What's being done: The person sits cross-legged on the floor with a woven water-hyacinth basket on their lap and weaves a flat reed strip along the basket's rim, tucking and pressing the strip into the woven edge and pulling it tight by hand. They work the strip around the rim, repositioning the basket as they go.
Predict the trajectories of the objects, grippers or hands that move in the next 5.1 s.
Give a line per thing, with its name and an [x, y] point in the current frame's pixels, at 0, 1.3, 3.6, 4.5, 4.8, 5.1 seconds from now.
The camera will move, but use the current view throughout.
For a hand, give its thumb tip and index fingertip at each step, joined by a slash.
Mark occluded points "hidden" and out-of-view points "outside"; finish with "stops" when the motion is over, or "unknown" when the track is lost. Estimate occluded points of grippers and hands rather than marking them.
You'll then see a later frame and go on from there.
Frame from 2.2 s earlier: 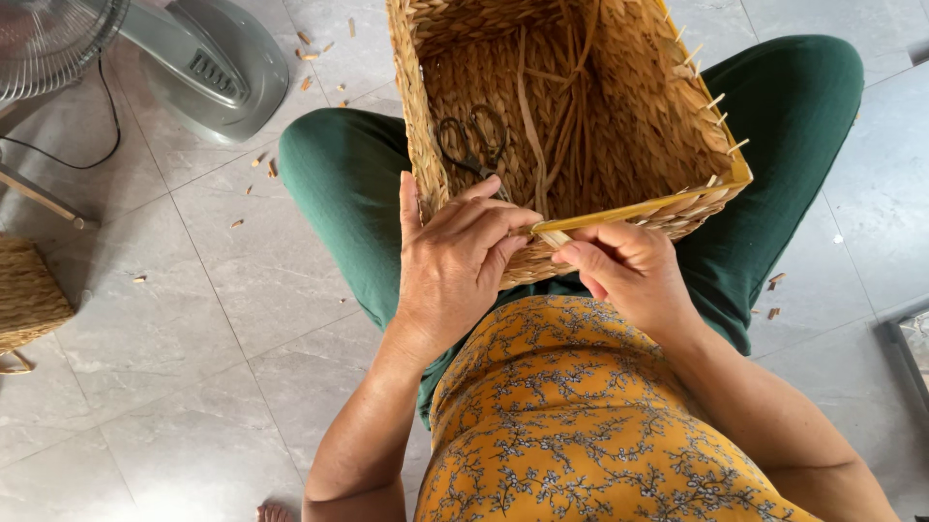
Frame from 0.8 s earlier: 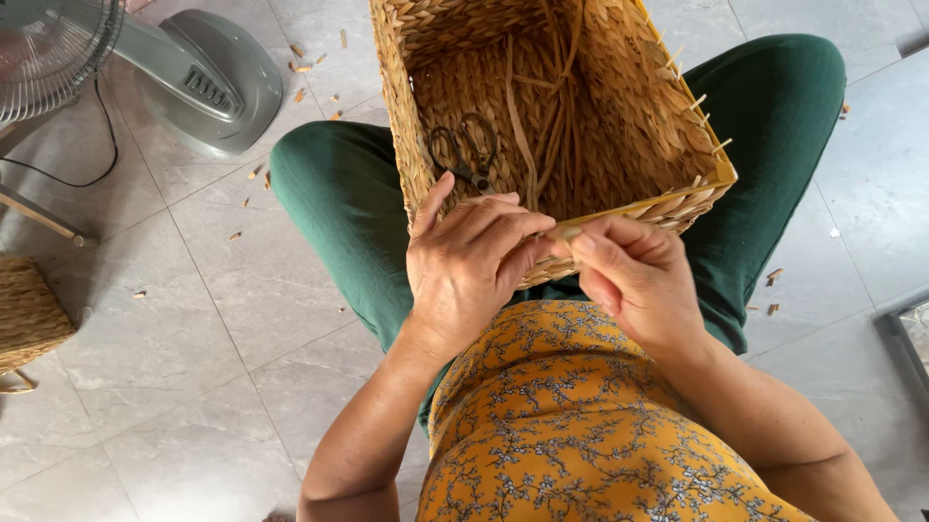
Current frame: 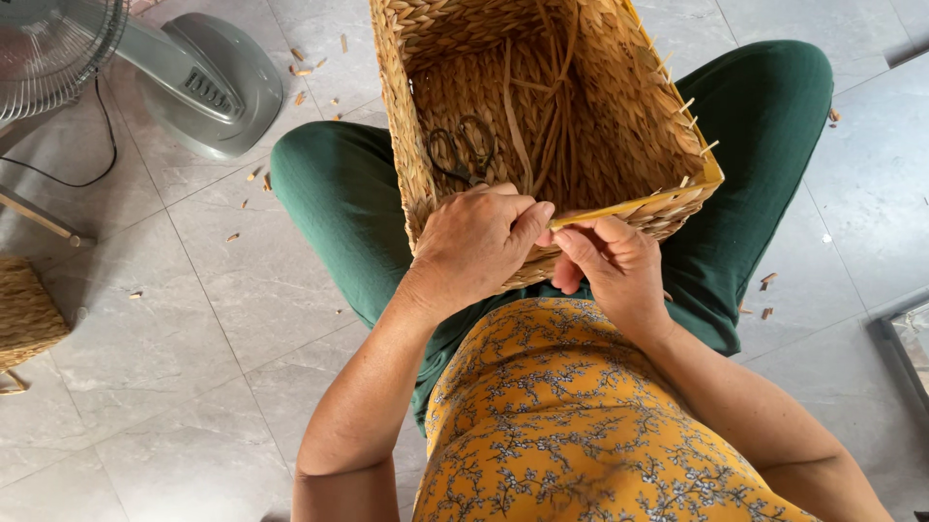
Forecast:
woven water-hyacinth basket: [534, 116] [532, 125] [515, 100] [507, 55] [517, 47] [532, 55]
long flat reed strip: [512, 123] [512, 123] [512, 123] [512, 123] [519, 135] [483, 91]
short reed strip end: [555, 226] [543, 220] [529, 243] hidden hidden hidden
left hand: [548, 210]/[531, 240] [534, 194]/[539, 207] [524, 259]/[512, 249] [487, 137]/[500, 134] [488, 137]/[495, 133] [509, 51]/[513, 38]
right hand: [565, 235]/[553, 221] [552, 209]/[572, 199] outside [542, 208]/[548, 207] [549, 207]/[555, 203] [556, 215]/[559, 204]

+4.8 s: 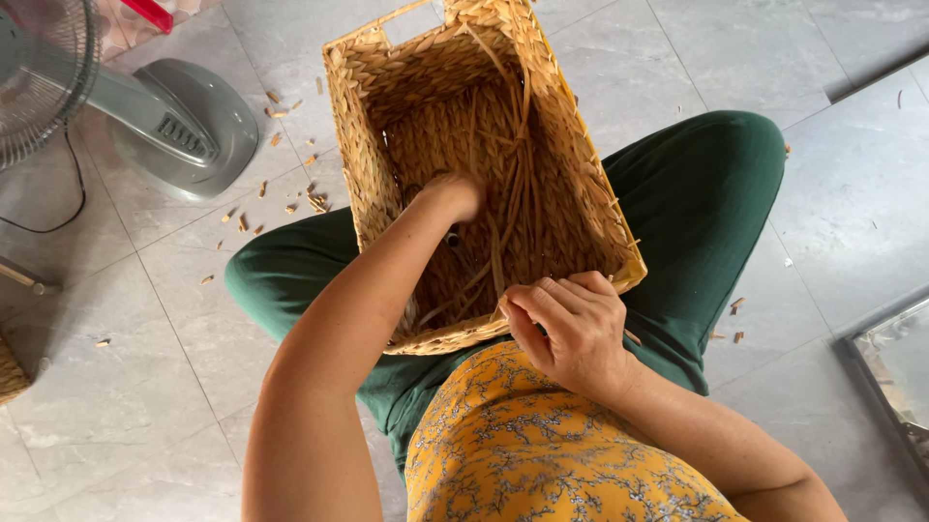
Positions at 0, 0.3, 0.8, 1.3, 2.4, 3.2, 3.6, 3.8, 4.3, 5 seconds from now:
woven water-hyacinth basket: [476, 177] [488, 188] [474, 196] [464, 203] [459, 212] stops
long flat reed strip: [488, 210] [453, 188] [573, 256] [541, 311] [569, 327] [573, 334] [567, 329] [610, 314] [641, 361] [622, 352]
left hand: [460, 213]/[467, 206] [473, 156]/[477, 143] [491, 334]/[491, 333] [535, 404]/[524, 387] [454, 338]/[481, 292] [477, 337]/[469, 332] [474, 332]/[465, 325] [479, 336]/[472, 324] [483, 335]/[467, 319] [483, 340]/[487, 329]
right hand: [509, 302]/[514, 300] [515, 310]/[516, 304] [506, 335]/[494, 321] [505, 346]/[495, 327] [624, 337]/[631, 315] [633, 342]/[631, 316] [610, 343]/[620, 303] [506, 373]/[490, 349] [498, 302]/[499, 300] [503, 336]/[497, 336]

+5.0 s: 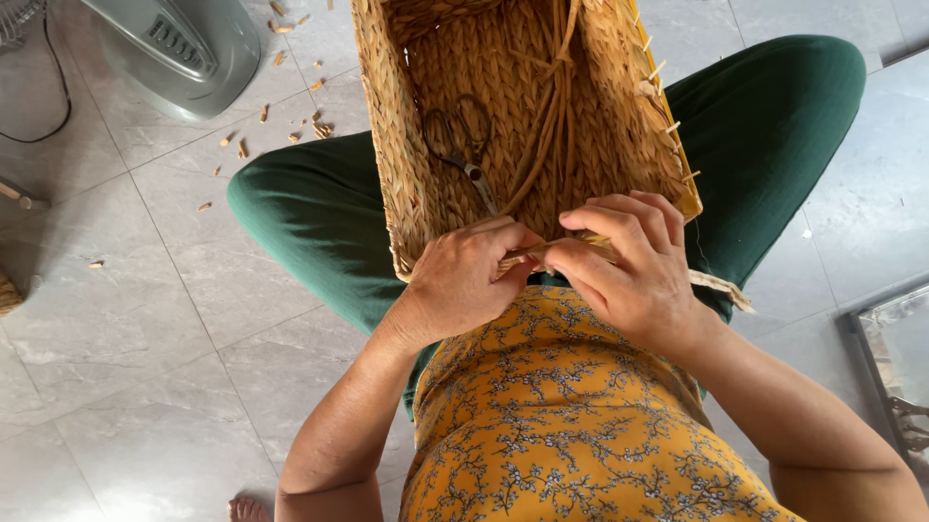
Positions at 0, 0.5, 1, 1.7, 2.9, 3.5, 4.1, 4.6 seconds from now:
long flat reed strip: [700, 278] [744, 277] [770, 211] [746, 107] [626, 295] [603, 324] [629, 31] [608, 132]
left hand: [532, 264]/[536, 253] [543, 251]/[539, 242] [556, 241]/[545, 234] [552, 252]/[548, 240] [533, 250]/[549, 234] [543, 250]/[555, 229] [542, 253]/[556, 226] [560, 244]/[551, 243]
right hand: [557, 259]/[554, 255] [593, 247]/[592, 233] [592, 257]/[567, 242] [541, 181]/[529, 172] [663, 340]/[648, 324] [639, 380]/[640, 396] [665, 22]/[600, 31] [591, 281]/[581, 248]

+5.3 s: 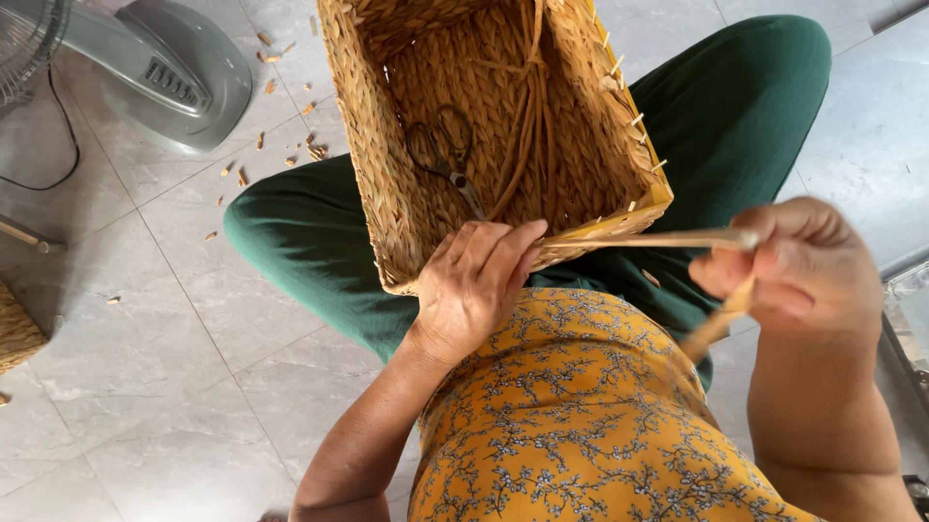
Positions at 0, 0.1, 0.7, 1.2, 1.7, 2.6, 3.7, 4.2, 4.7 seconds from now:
long flat reed strip: [726, 239] [727, 176] [602, 120] [600, 121] [623, 105] [597, 139] [634, 60] [619, 101] [622, 106]
left hand: [531, 251]/[535, 227] [529, 252]/[532, 239] [547, 246]/[542, 245] [544, 252]/[548, 254] [548, 252]/[546, 241] [541, 261]/[531, 234] [556, 235]/[568, 220] [561, 226]/[569, 208] [564, 222]/[577, 205]
right hand: [773, 248]/[748, 266] [769, 185]/[747, 215] [630, 253]/[613, 245] [558, 264]/[576, 244] [573, 257]/[581, 253] [564, 288]/[573, 278] [543, 147]/[541, 141] [611, 252]/[602, 242] [574, 269]/[582, 234]

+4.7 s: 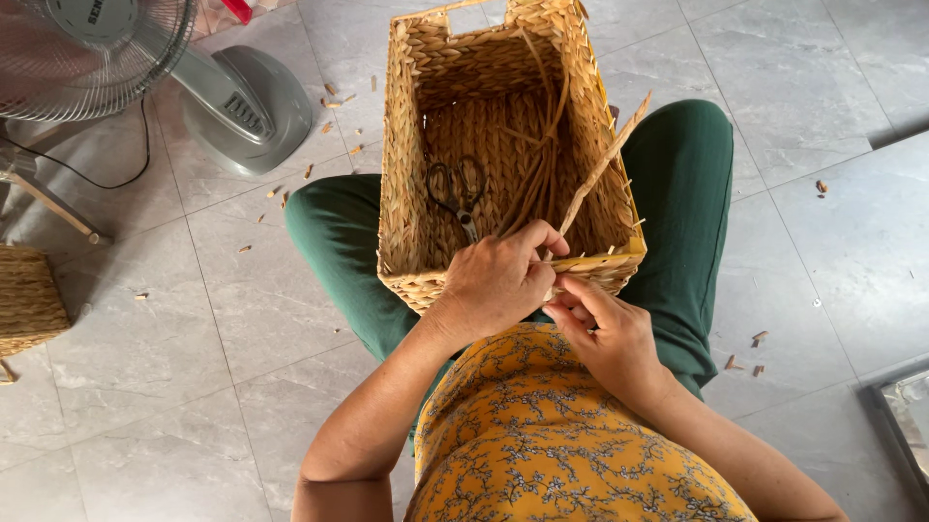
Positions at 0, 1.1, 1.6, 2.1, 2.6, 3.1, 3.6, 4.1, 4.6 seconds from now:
long flat reed strip: [601, 165] [569, 317] [678, 201] [611, 152] [586, 185] [553, 206] [560, 213] [548, 206] [565, 395]
left hand: [542, 261]/[557, 249] [537, 271]/[547, 261] [575, 260]/[563, 258] [555, 282]/[539, 268] [550, 281]/[538, 266] [539, 289]/[530, 270] [540, 279]/[532, 269] [539, 271]/[526, 270] [543, 267]/[528, 264]
right hand: [551, 309]/[561, 276] [580, 334]/[580, 333] [745, 239]/[715, 199] [651, 80]/[666, 42] [603, 140]/[575, 165] [546, 171]/[533, 182] [556, 185]/[542, 195] [549, 292]/[554, 276] [613, 465]/[589, 455]

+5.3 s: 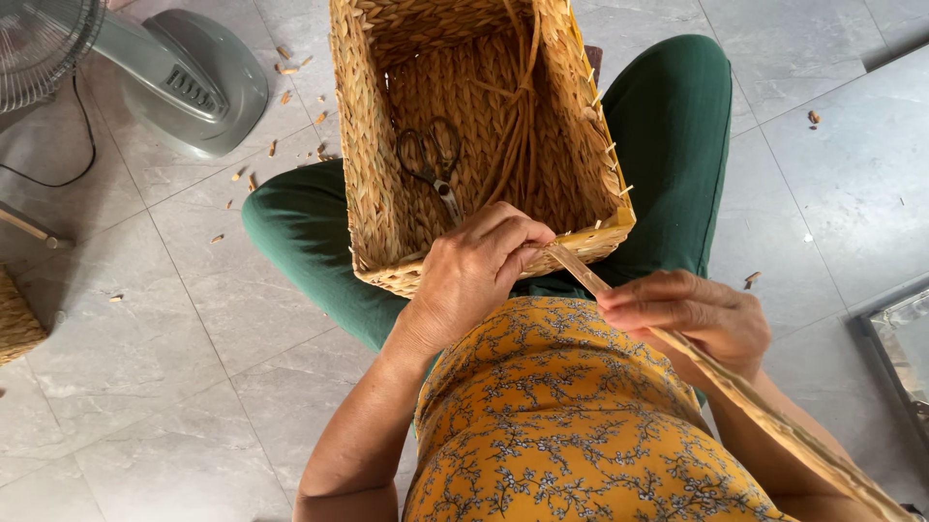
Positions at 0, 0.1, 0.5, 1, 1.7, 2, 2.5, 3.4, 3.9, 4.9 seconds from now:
long flat reed strip: [704, 362] [712, 344] [530, 82] [557, 145] [545, 185] [540, 188] [596, 341] [683, 368] [520, 84] [559, 165]
left hand: [541, 249]/[541, 236] [549, 253]/[542, 235] [547, 225]/[530, 232] [541, 228]/[531, 227] [539, 234]/[524, 227] [537, 228]/[525, 227] [540, 226]/[522, 230] [559, 272]/[557, 228] [548, 223]/[537, 231] [552, 244]/[538, 232]
right hand: [617, 320]/[620, 309] [615, 302]/[614, 293] [548, 57]/[516, 41] [557, 107]/[539, 123] [513, 165]/[510, 160] [580, 222]/[577, 199] [700, 429]/[677, 429] [603, 340]/[602, 325] [516, 82]/outside [572, 124]/[544, 124]

